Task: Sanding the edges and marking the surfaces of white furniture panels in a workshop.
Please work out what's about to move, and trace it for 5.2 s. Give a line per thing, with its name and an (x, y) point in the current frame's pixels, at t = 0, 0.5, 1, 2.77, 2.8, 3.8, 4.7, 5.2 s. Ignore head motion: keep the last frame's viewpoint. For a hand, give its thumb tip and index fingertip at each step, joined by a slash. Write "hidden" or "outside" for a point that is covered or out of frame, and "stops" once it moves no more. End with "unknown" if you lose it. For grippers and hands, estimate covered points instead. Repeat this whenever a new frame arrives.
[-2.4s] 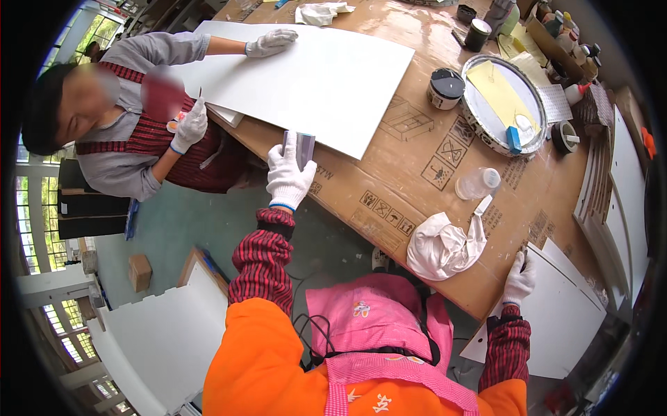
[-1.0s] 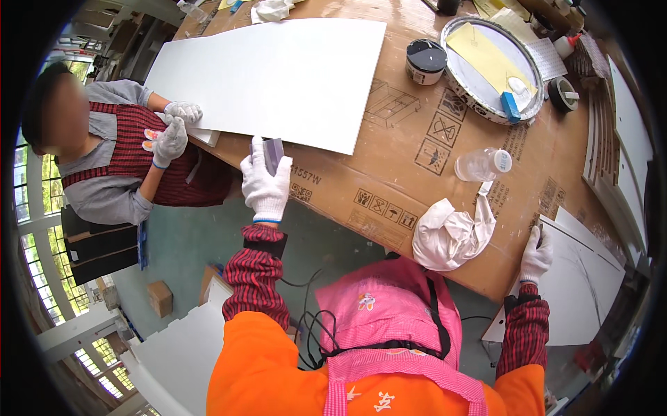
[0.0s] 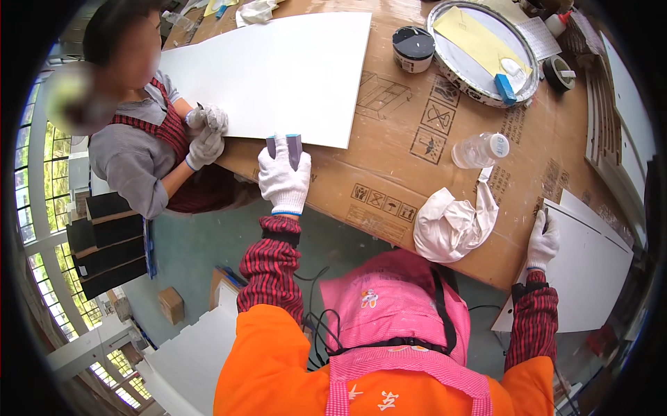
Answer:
purple sanding block: (286, 149) (293, 148) (284, 147) (298, 153) (298, 152) (280, 146) (308, 146) (289, 146)
left hand: (306, 155)/(278, 130) (307, 160)/(288, 130) (301, 157)/(281, 131) (313, 162)/(287, 134) (313, 163)/(289, 134) (300, 154)/(271, 133) (320, 162)/(304, 132) (301, 158)/(278, 129)

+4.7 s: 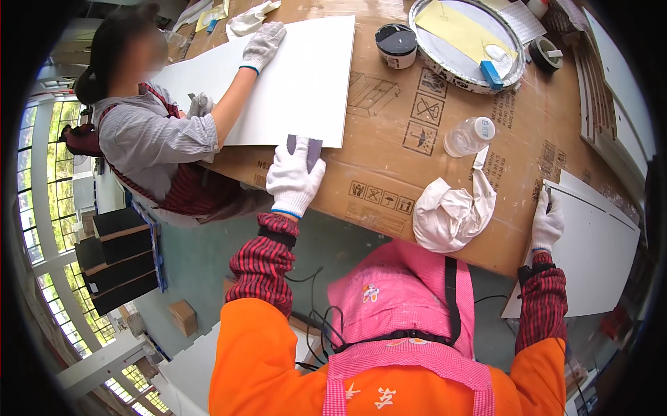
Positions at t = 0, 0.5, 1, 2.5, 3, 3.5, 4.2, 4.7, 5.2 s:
purple sanding block: (305, 149) (287, 150) (288, 148) (297, 148) (402, 198) (420, 188) stops
small metal utility blade: (549, 201) (549, 204) (549, 202) (550, 199) (550, 196) (550, 197) (548, 195) (559, 195) (492, 326)
left hand: (318, 163)/(300, 135) (300, 160)/(276, 134) (304, 156)/(280, 130) (316, 155)/(288, 132) (417, 214)/(397, 171) (310, 163)/(296, 140) (373, 188)/(380, 169) (378, 185)/(381, 167) (379, 257)/(376, 261)
right hand: (543, 195)/(547, 195) (543, 195)/(546, 197) (544, 194)/(548, 197) (545, 191)/(549, 194) (544, 188)/(549, 188) (546, 189)/(549, 192) (545, 188)/(549, 191) (554, 185)/(551, 191) (497, 317)/(489, 323)

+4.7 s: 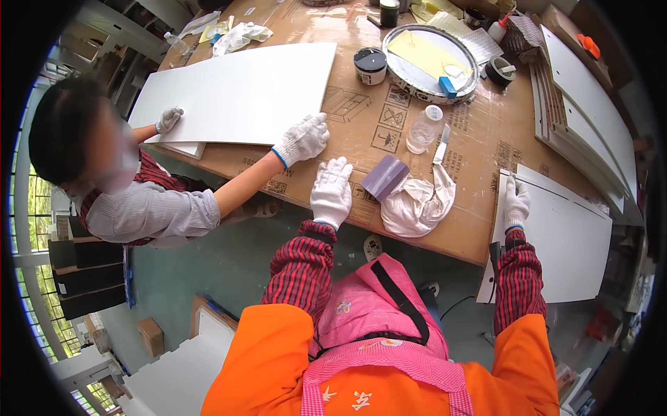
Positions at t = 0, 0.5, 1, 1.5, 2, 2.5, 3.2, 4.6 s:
small metal utility blade: (516, 186) (467, 319) (498, 345) (487, 286) (501, 215) (596, 216) (597, 215) (593, 209)
left hand: (345, 182)/(347, 166) (347, 264)/(345, 269) (457, 249)/(454, 257) (464, 257)/(459, 266) (447, 244)/(445, 257) (461, 243)/(444, 262) (480, 206)/(458, 197) (481, 208)/(462, 198)
right hand: (509, 178)/(508, 185) (472, 309)/(465, 316) (502, 337)/(498, 339) (489, 288)/(481, 293) (507, 197)/(497, 192) (603, 211)/(597, 205) (595, 215)/(596, 212) (592, 211)/(594, 206)

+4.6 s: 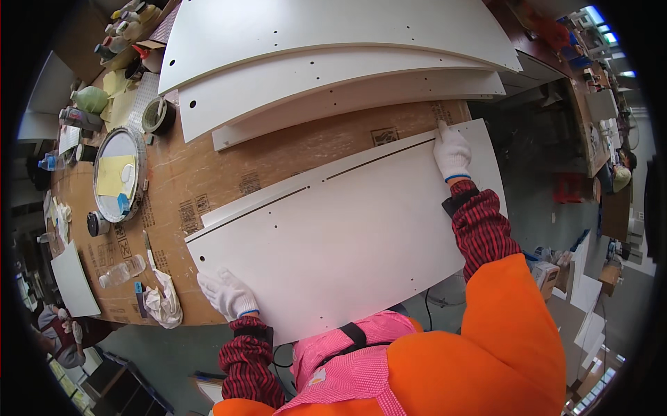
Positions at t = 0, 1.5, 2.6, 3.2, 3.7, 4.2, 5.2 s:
small metal utility blade: (439, 130) (420, 137) (219, 225) (300, 178) (489, 123) (460, 154) (480, 176)
left hand: (221, 269)/(197, 275) (222, 269)/(200, 276) (230, 273)/(205, 275) (223, 274)/(202, 273) (212, 276)/(194, 275) (202, 269)/(186, 266) (197, 270)/(184, 264)
right hand: (438, 135)/(440, 123) (421, 135)/(424, 127) (229, 230)/(225, 217) (307, 179)/(307, 166) (480, 120)/(483, 117) (452, 154)/(454, 155) (468, 171)/(466, 171)

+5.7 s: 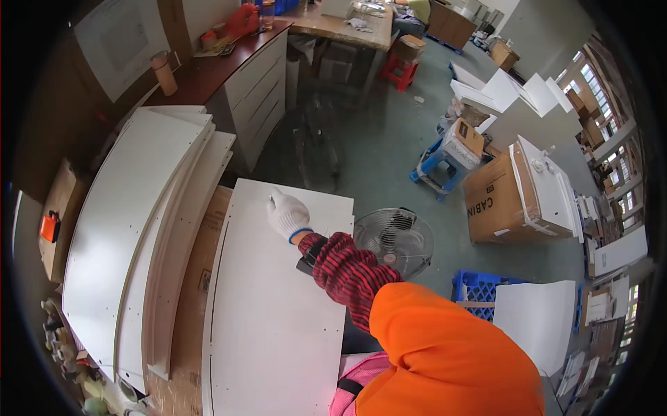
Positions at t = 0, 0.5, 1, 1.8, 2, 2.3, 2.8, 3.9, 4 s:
small metal utility blade: (272, 201) hidden hidden (249, 301) stops
left hand: outside outside outside (244, 375)/(219, 359) (243, 394)/(234, 373) (261, 408)/(278, 396) (233, 409)/(249, 407) outside outside
right hand: (278, 198)/(283, 193) (250, 200)/(254, 193) (411, 236)/(412, 235) (348, 310)/(343, 309) (349, 325)/(343, 329) outside outside unknown

